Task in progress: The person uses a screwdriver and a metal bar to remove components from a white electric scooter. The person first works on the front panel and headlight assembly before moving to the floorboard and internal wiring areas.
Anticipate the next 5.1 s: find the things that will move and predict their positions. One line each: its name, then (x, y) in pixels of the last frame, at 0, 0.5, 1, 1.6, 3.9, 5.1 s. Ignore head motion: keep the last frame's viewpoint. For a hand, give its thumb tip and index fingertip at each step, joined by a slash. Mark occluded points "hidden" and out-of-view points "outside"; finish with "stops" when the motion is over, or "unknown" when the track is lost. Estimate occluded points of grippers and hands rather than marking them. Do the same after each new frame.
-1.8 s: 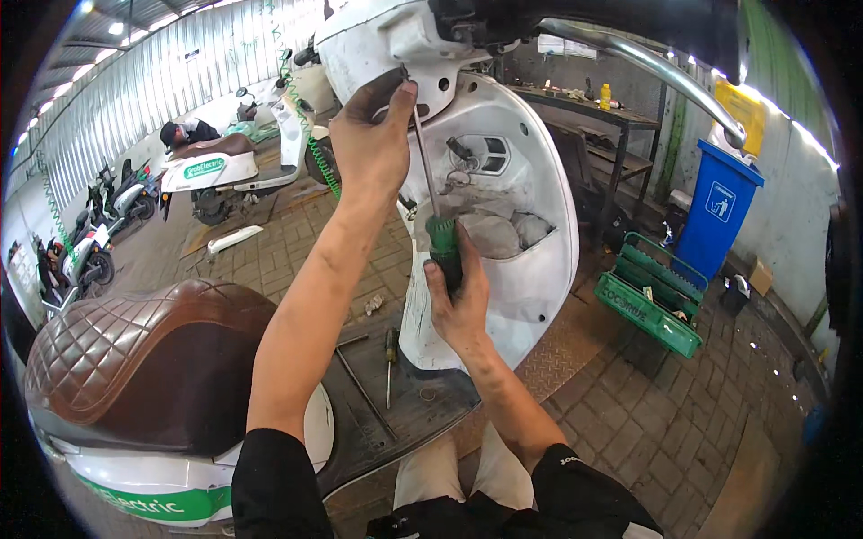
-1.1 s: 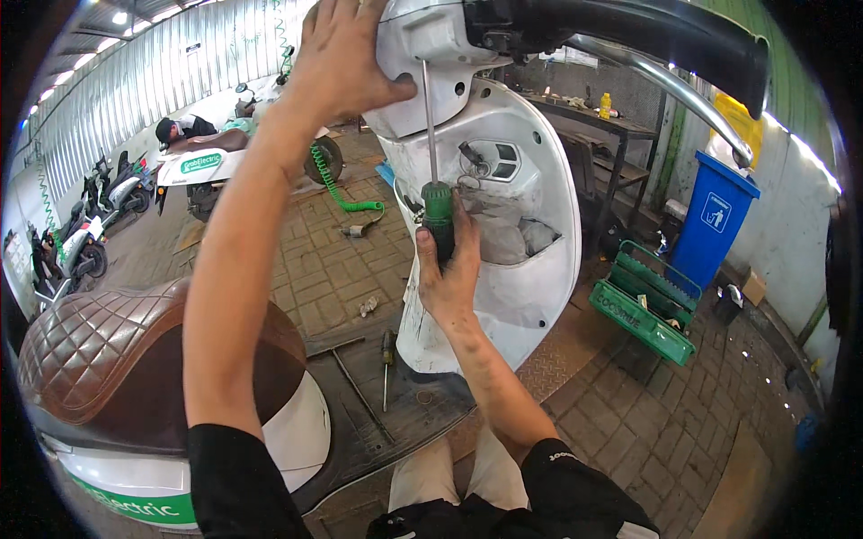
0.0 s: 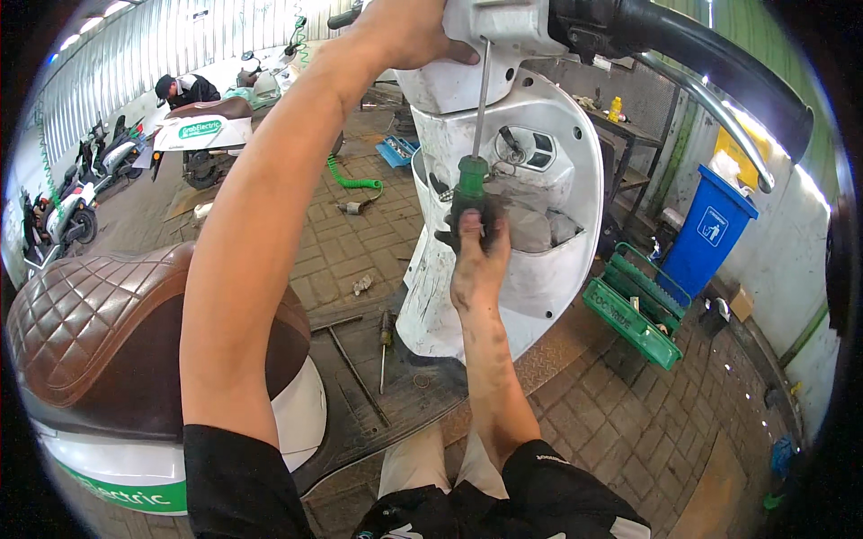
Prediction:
green-handled screwdriver: (473, 162) (485, 163) (482, 160) (479, 158) (475, 172) (479, 332)
right hand: (475, 211)/(483, 202) (494, 212)/(473, 206) (501, 208)/(478, 199) (494, 204)/(475, 201) (516, 204)/(462, 209) (486, 369)/(494, 349)

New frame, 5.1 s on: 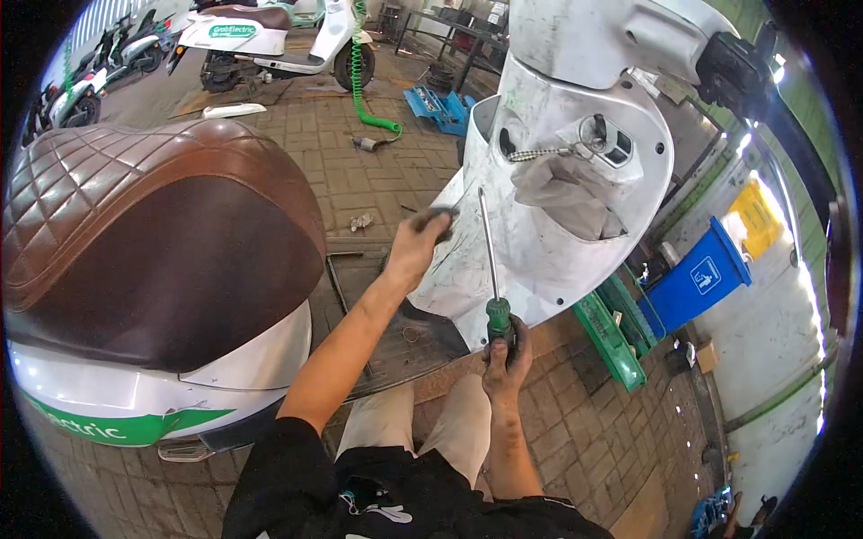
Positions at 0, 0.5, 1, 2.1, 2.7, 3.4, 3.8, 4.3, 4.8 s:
green-handled screwdriver: (498, 299) (478, 290) (467, 153) (491, 68) (488, 66) (484, 58) (487, 72) (475, 68) (477, 69)
left hand: (442, 223)/(450, 219) (412, 169)/(437, 161) (493, 25)/(475, 42) (465, 50)/(452, 52) (468, 64)/(451, 57) (472, 65)/(456, 61) (476, 61)/(460, 56) (476, 56)/(456, 52) (467, 36)/(446, 42)
right hand: (499, 338)/(505, 320) (483, 333)/(503, 306) (461, 186)/(475, 174) (487, 85)/(489, 79) (467, 97)/(483, 95) (478, 95)/(477, 95) (493, 98)/(479, 96) (482, 93)/(479, 92) (481, 89)/(483, 88)

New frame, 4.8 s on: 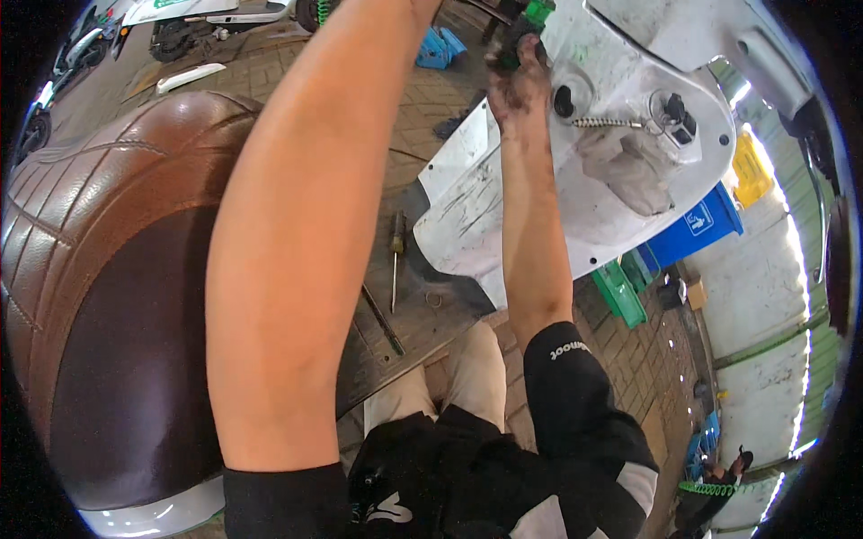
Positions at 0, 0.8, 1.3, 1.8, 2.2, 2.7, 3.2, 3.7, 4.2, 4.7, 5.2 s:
green-handled screwdriver: (537, 13) (542, 11) (532, 5) (537, 5) (539, 7) (544, 8) (535, 5) (541, 6) (505, 60) (391, 301) (430, 289)
right hand: (530, 36)/(526, 33) (554, 47)/(521, 38) (545, 36)/(513, 25) (559, 39)/(526, 29) (552, 39)/(521, 29) (545, 38)/(516, 28) (547, 32)/(519, 23) (549, 36)/(525, 28) (524, 92)/(485, 92) (408, 314)/(419, 302) (407, 208)/(409, 204)

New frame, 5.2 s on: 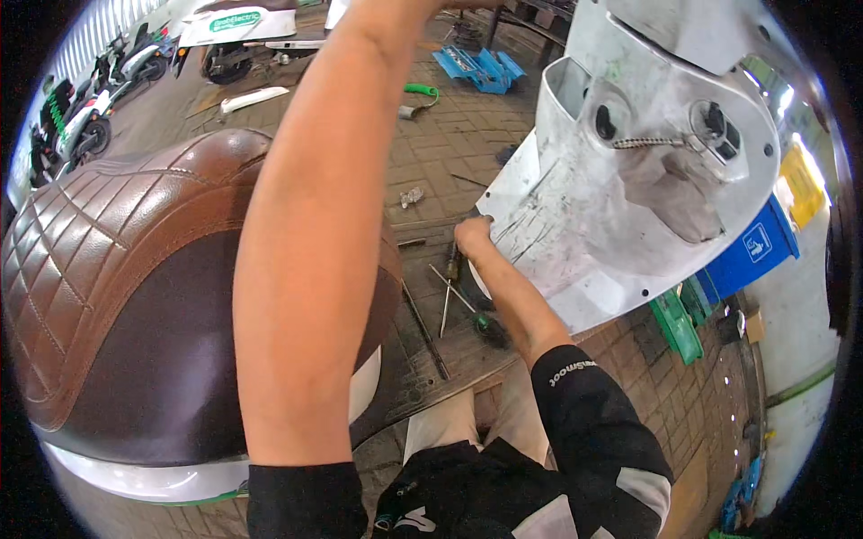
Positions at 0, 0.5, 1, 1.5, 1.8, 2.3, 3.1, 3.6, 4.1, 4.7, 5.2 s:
metal T-handle socket wrench: (419, 318) (419, 318) (419, 318) (419, 318) (419, 318) (419, 318) (421, 333) (624, 417) (696, 440) (617, 457) (694, 444)
left hand: outside (569, 14)/outside (572, 21)/(545, 5) (568, 28)/(539, 17) (576, 30)/(545, 7) (588, 17)/outside (562, 28)/(533, 9) (531, 44)/(518, 20) (426, 348)/(443, 330) (494, 394)/(514, 383) (537, 377)/(523, 373)
right hand: (460, 235)/(461, 230) (452, 242)/(454, 244) (451, 237)/(452, 238) (452, 236)/(452, 236) (455, 244)/(454, 243) (453, 241)/(457, 239) (419, 333)/(424, 326) (445, 372)/(452, 360) (531, 401)/(524, 392) (507, 427)/(504, 412) (565, 417)/(558, 399)

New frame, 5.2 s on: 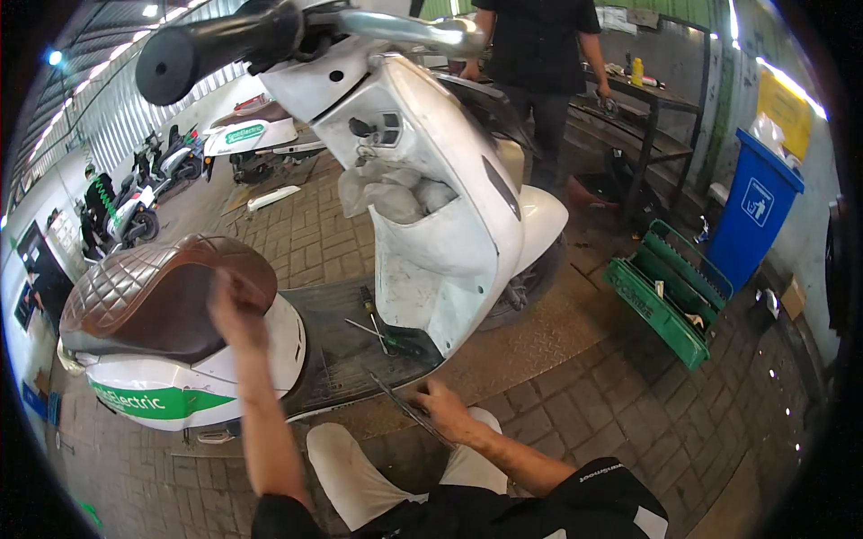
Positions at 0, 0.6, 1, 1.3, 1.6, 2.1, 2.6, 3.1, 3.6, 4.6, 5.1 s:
metal T-handle socket wrench: (409, 411) (389, 386) (369, 379) (410, 365) (399, 364) (374, 363) (373, 360) (367, 336) (364, 196) (366, 186) (366, 183)
white scooter handlebar with headlight: (310, 40) (321, 13) (300, 39) (307, 36) stops
left hand: (214, 282)/(226, 290) (125, 152)/(139, 137) (108, 241)/(109, 208) (238, 341)/(242, 332) (289, 329)/(299, 328) (304, 319)/(314, 309) (305, 308)/(316, 300) (307, 277)/(319, 273) (360, 84)/(364, 87) (148, 274)/(134, 263) (151, 180)/(140, 202)
right hand: (411, 408)/(408, 392) (421, 442)/(414, 437) (419, 413)/(413, 393) (438, 393)/(436, 384) (440, 396)/(440, 389) (431, 404)/(423, 385) (427, 404)/(418, 386) (415, 390)/(408, 371) (372, 279)/(378, 246) (366, 259)/(376, 232) (374, 252)/(365, 232)

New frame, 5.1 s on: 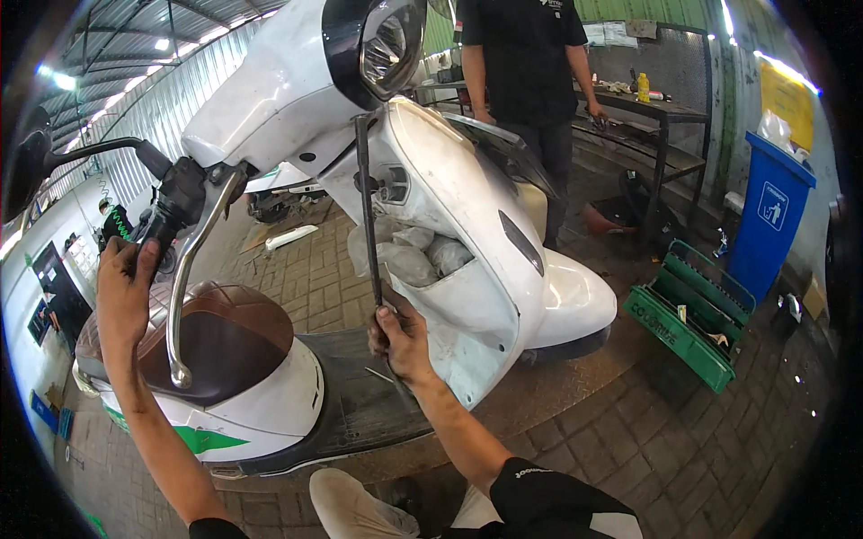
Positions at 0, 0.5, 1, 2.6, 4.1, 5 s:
metal T-handle socket wrench: (371, 243) (374, 247) (369, 247) (367, 247) (387, 343) (731, 285)
left hand: (151, 242)/(143, 260) (356, 285)/(365, 269) (386, 272)/(370, 266) (380, 255)/(377, 250) (347, 323)/(349, 329) (586, 211)/(601, 224)
right hand: (383, 312)/(375, 290) (376, 310)/(380, 304) (373, 303)/(371, 300) (370, 281)/(363, 287) (400, 402)/(383, 411) (808, 309)/(810, 319)

